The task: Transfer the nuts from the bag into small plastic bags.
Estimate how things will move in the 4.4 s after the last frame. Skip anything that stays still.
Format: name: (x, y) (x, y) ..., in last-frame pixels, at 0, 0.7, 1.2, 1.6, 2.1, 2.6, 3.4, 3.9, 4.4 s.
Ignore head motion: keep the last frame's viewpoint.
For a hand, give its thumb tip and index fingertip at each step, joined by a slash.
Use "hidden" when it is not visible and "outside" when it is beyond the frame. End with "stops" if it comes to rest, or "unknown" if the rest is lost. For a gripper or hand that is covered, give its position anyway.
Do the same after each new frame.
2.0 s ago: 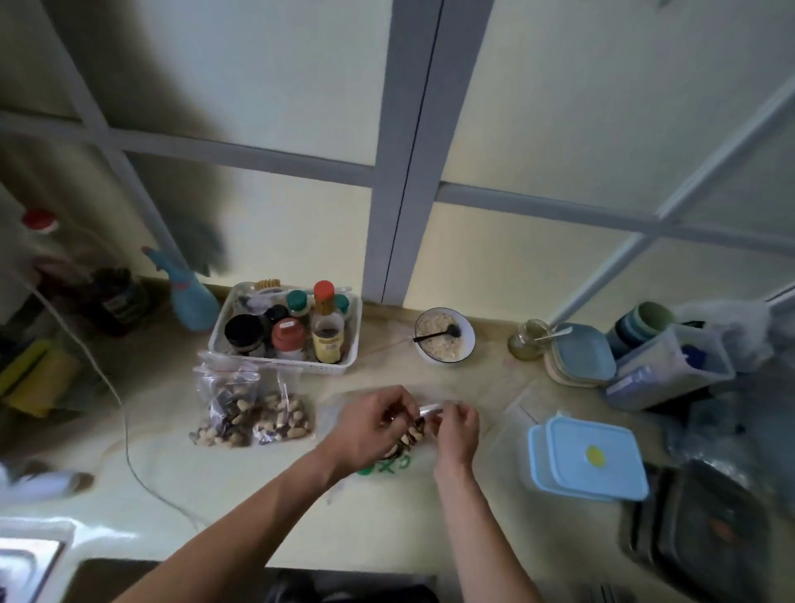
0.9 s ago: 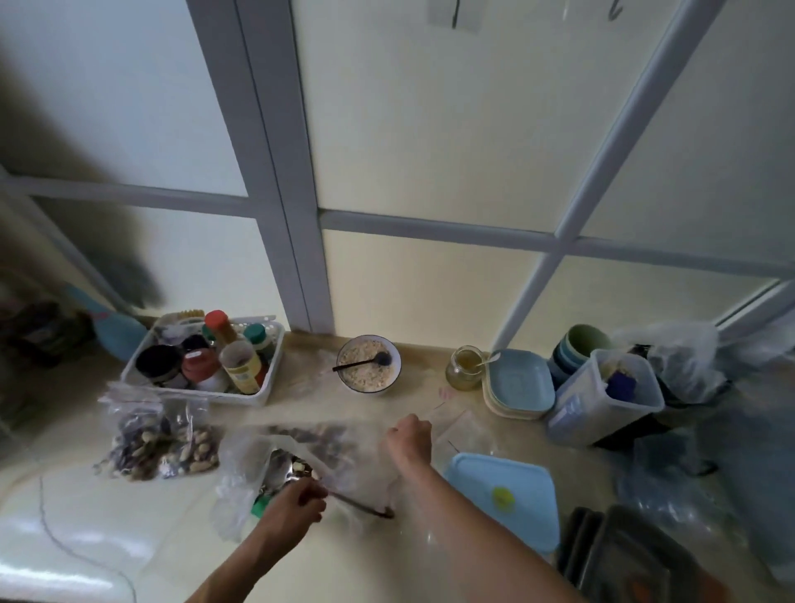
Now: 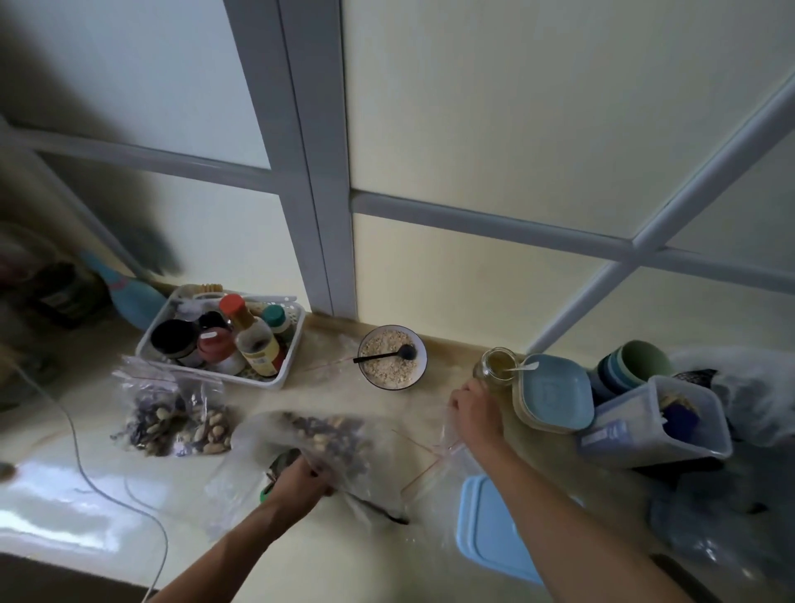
small clear zip bag: (455, 425) (354, 484) (364, 489) (467, 414) (458, 412) stops
small clear zip bag: (416, 454) (416, 454) (416, 454) (416, 454) (410, 453) (411, 452) (337, 506) (340, 531) (334, 555)
left hand: (334, 480)/(339, 486) (335, 480)/(331, 488) (329, 505)/(328, 514) (326, 495)/(327, 503) (328, 480)/(329, 487) (346, 481)/(354, 486) (339, 505)/(339, 506) (329, 520)/(341, 546) (328, 548)/(334, 566)
right hand: (459, 409)/(457, 412) (356, 481)/(356, 496) (369, 478)/(368, 480) (489, 408)/(494, 392) (410, 437)/(403, 425) (415, 426)/(417, 433) (328, 487)/(338, 507) (340, 511)/(352, 524) (343, 537)/(354, 550)

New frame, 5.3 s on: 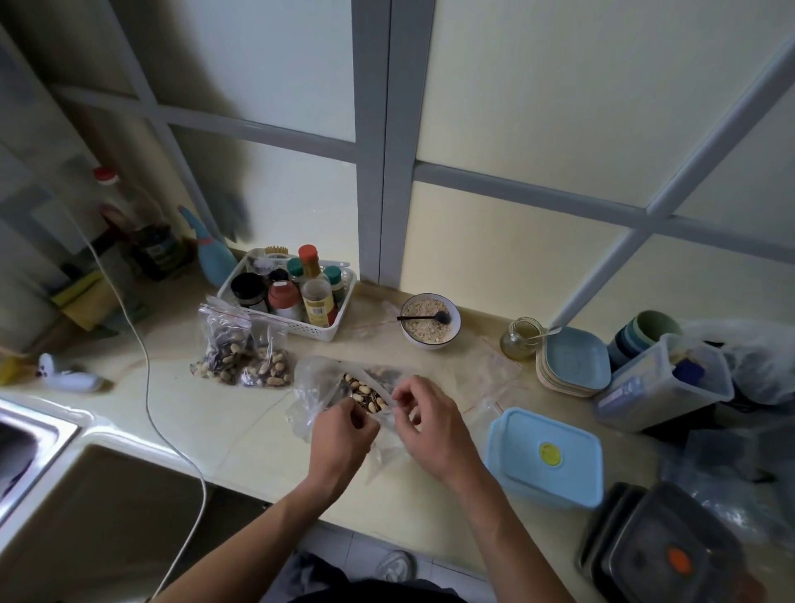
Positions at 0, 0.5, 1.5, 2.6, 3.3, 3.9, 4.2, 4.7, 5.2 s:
small clear zip bag: (383, 435) (373, 464) (369, 431) (391, 426) (374, 431) (370, 423) (367, 423) (363, 428) (362, 451)
left hand: (370, 420)/(365, 431) (373, 445)/(380, 416) (384, 456)/(384, 402) (355, 438)/(369, 427) (392, 419)/(399, 424) (368, 410)/(385, 425) (359, 427)/(370, 435) (361, 424)/(367, 411) (373, 463)/(375, 428)
right hand: (396, 411)/(397, 402) (403, 455)/(365, 414) (362, 423)/(381, 429) (407, 383)/(388, 393) (369, 405)/(358, 400) (364, 399)/(362, 388) (363, 404)/(361, 393) (365, 418)/(357, 423) (365, 421)/(359, 422)

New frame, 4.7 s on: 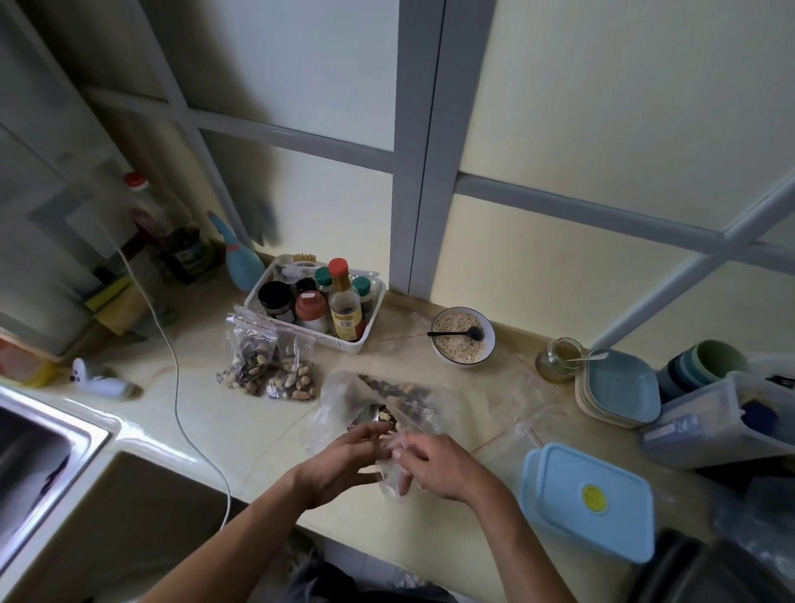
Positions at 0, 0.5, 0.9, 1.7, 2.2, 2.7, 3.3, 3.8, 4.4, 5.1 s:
large plastic bag of nuts: (379, 408) (379, 408) (379, 408) (379, 408) (377, 419) (379, 417) (381, 410) (376, 415) (367, 413) (362, 413)
metal spoon: (416, 469) (416, 469) (416, 469) (427, 470) (422, 433) (399, 417) (364, 402) (369, 425) (336, 416) (326, 415)
small clear zip bag: (395, 466) (394, 492) (386, 469) (357, 437) (357, 432) (339, 409) (304, 374) (312, 410) (308, 416) (314, 423)
left hand: (392, 459)/(397, 441) (404, 502)/(405, 460) (397, 494)/(388, 457) (383, 449)/(381, 437) (377, 436)/(382, 434) (374, 409)/(382, 416) (337, 370)/(347, 378) (348, 419)/(345, 427) (344, 429)/(332, 425) (335, 462)/(339, 423)
right hand: (396, 453)/(387, 457) (396, 456)/(389, 456) (421, 432)/(413, 443) (453, 476)/(461, 464) (403, 428)/(401, 416) (407, 403)/(390, 410) (444, 381)/(463, 361) (441, 414)/(441, 416) (382, 432)/(388, 430) (404, 412)/(388, 417)

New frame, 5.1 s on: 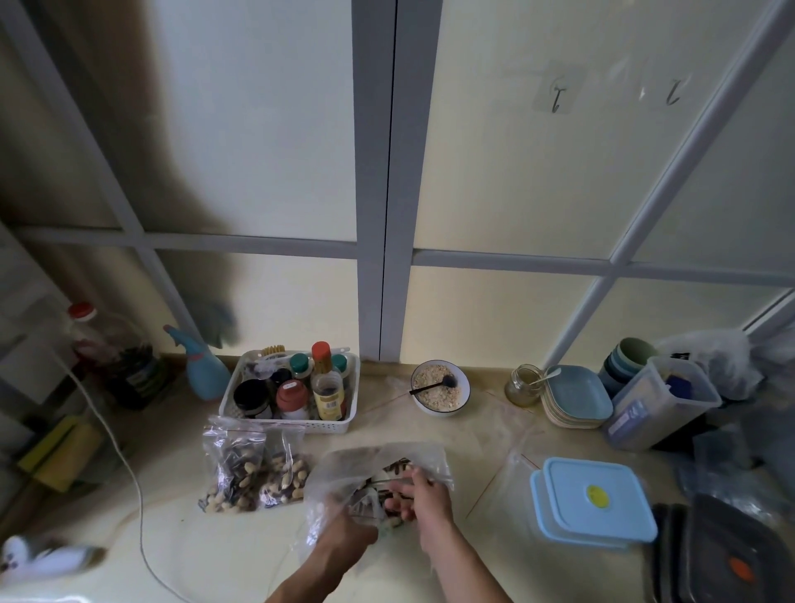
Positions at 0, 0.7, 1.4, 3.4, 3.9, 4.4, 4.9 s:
metal spoon: (391, 482) (430, 460) (406, 467) (439, 455) (440, 465) (419, 462) (393, 465)
small clear zip bag: (335, 513) (344, 501) (348, 479) (321, 488) (320, 492) stops
left hand: (370, 547)/(358, 505) (393, 524)/(384, 507) (407, 482)/(372, 443) (350, 475)/(333, 457) (345, 493)/(349, 485) (341, 504)/(340, 468) (334, 514)/(345, 473)
right hand: (416, 473)/(402, 483) (463, 445)/(443, 458) (417, 455)/(402, 459) (456, 440)/(441, 436) (451, 451)/(442, 460) (421, 455)/(418, 463) (395, 460)/(385, 466)

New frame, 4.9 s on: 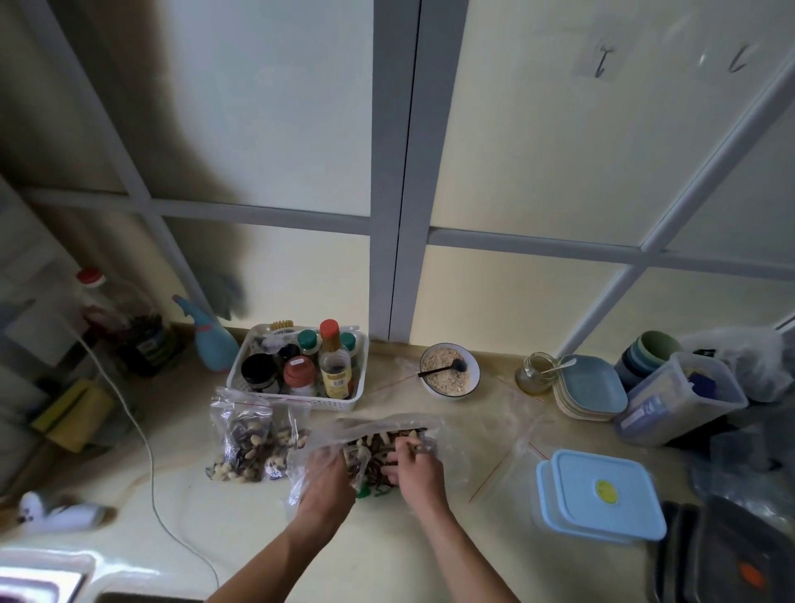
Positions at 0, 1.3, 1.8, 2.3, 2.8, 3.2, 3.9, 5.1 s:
large plastic bag of nuts: (376, 458) (383, 453) (380, 453) (378, 457) (391, 457) (411, 439) (391, 456) (377, 456)
metal spoon: (397, 448) (409, 458) (408, 460) (434, 436) (432, 441) (452, 433) (417, 447) (422, 438)
small clear zip bag: (320, 470) (343, 468) (349, 469) (329, 477) (317, 459) (337, 433) (330, 471) (327, 472)
left hand: (336, 491)/(350, 452) (380, 490)/(370, 443) (379, 477)/(363, 445) (367, 472)/(356, 448) (358, 448)/(353, 447) (358, 434)/(369, 438) (363, 466)/(359, 453) (348, 494)/(356, 450)
right hand: (400, 443)/(390, 447) (417, 456)/(401, 455) (408, 462)/(391, 458) (443, 435)/(430, 445) (461, 424)/(440, 437) (478, 401)/(461, 409) (418, 434)/(415, 447) (458, 424)/(447, 430)

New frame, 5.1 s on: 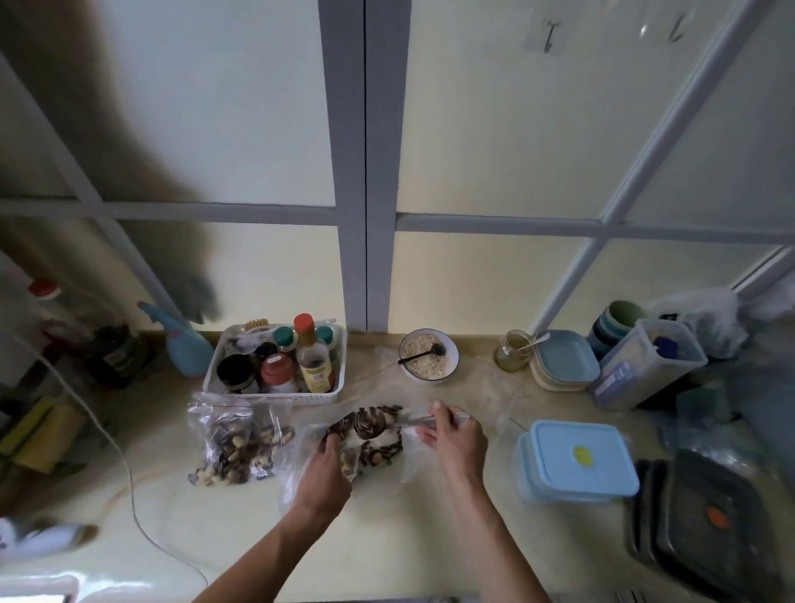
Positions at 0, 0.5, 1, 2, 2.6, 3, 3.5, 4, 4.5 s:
large plastic bag of nuts: (363, 445) (365, 442) (366, 437) (365, 456) (362, 453) (382, 438) (377, 452) (363, 459) (361, 464)
metal spoon: (405, 423) (403, 444) (374, 472) (408, 421) (378, 439) (420, 405) (410, 434) (374, 444) (372, 459)
small clear zip bag: (313, 465) (328, 460) (317, 463) (299, 472) (297, 466) (307, 444) (328, 470) (319, 482) (318, 490)
left hand: (336, 484)/(341, 441) (356, 477)/(347, 438) (355, 474)/(351, 449) (326, 476)/(338, 472) (335, 468)/(334, 456) (344, 436)/(327, 432) (346, 482)/(345, 450) (337, 490)/(338, 455) (330, 509)/(333, 462)
right hand: (439, 406)/(428, 413) (430, 413)/(419, 425) (362, 477)/(352, 468) (443, 407)/(425, 414) (393, 420)/(383, 433) (430, 398)/(419, 404) (425, 432)/(421, 436) (378, 444)/(372, 442) (387, 442)/(378, 448)

